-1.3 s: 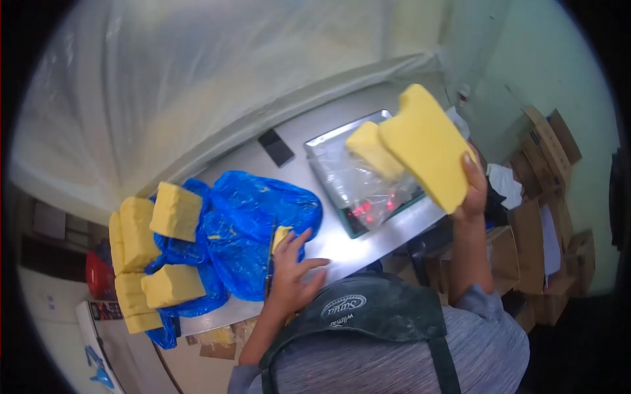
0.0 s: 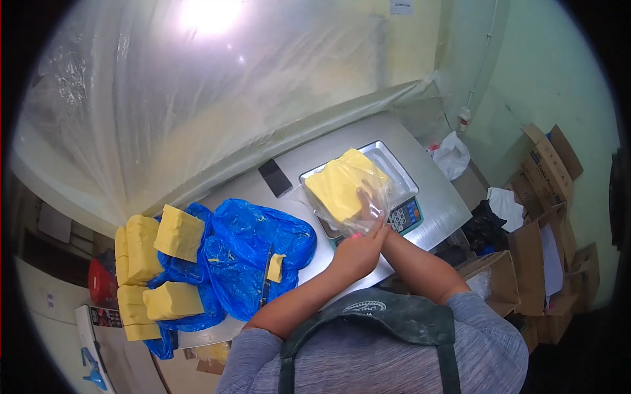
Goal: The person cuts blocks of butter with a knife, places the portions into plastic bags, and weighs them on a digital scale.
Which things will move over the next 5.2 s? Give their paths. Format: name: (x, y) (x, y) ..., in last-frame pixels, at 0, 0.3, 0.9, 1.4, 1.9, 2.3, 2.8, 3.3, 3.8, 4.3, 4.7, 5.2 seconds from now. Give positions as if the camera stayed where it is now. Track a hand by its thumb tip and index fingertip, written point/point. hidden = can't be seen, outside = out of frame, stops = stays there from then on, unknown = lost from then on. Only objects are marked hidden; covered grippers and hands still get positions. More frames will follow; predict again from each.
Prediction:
flat yellow butter slab: (335, 190) (331, 196) (352, 191) (347, 190) (344, 191) (341, 198) (338, 201) (341, 205) (333, 198) (333, 196) (325, 190) (330, 192)
clear plastic bag: (350, 197) (345, 192) (372, 190) (370, 189) (367, 189) (364, 192) (366, 191) (371, 188) (360, 196) (360, 195) (359, 192) (328, 220)
large knife with brown handle: (266, 276) (266, 276) (266, 276) (266, 276) (266, 276) (266, 276) (266, 276) (266, 276) (266, 276) (266, 276) (266, 276) (243, 302)
left hand: (378, 247)/(386, 221) (391, 199)/(381, 181) (367, 146)/(354, 151) (362, 151)/(343, 163) (360, 151)/(353, 161) (362, 156)/(350, 157) (367, 154)/(351, 155) (353, 151)/(342, 158) (357, 230)/(364, 242) (366, 216)/(351, 223) (374, 173)/(349, 173) (265, 304)/(261, 304)
right hand: (358, 190)/(344, 183) (350, 198)/(349, 185) (360, 196)/(367, 175) (363, 196)/(368, 169) (355, 188)/(363, 163) (347, 193)/(357, 164) (348, 200)/(348, 170) (352, 216)/(346, 179) (350, 219)/(345, 179) (347, 212)/(346, 176) (366, 227)/(354, 205) (363, 239)/(354, 228)

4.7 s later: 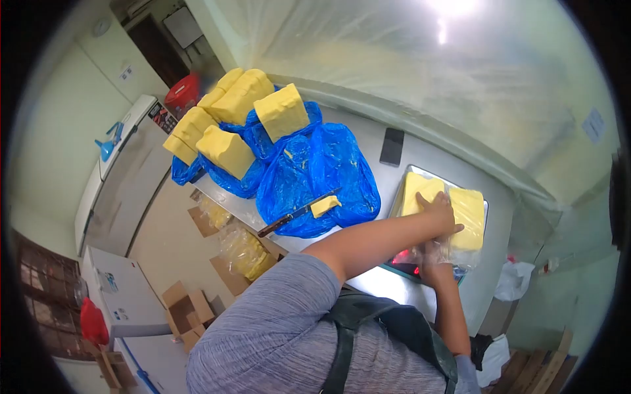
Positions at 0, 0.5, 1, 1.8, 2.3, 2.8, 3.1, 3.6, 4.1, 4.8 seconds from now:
large knife with brown handle: (296, 214) (307, 207) (295, 224) (254, 206) (208, 216) (204, 212) (207, 208) (199, 213) (192, 212) (269, 179)
long yellow butter block: (243, 97) (243, 97) (243, 97) (243, 97) (240, 97) (240, 98) (239, 99) (229, 100) stops
left hand: (462, 224)/(446, 203) (289, 221)/(286, 218) (270, 226)/(270, 229) (212, 224)/(219, 228) (180, 242)/(192, 243) (178, 235)/(191, 237) (180, 232)/(192, 233) (176, 239)/(187, 240) (178, 237)/(182, 234) (231, 210)/(240, 209)
right hand: (415, 253)/(425, 229) (406, 258)/(409, 244) (249, 177)/(245, 167) (257, 117)/(258, 107) (214, 113)/(213, 101) (219, 115)/(218, 106) (225, 120)/(224, 111) (226, 132)/(224, 120) (223, 109)/(229, 98) (290, 168)/(300, 157)

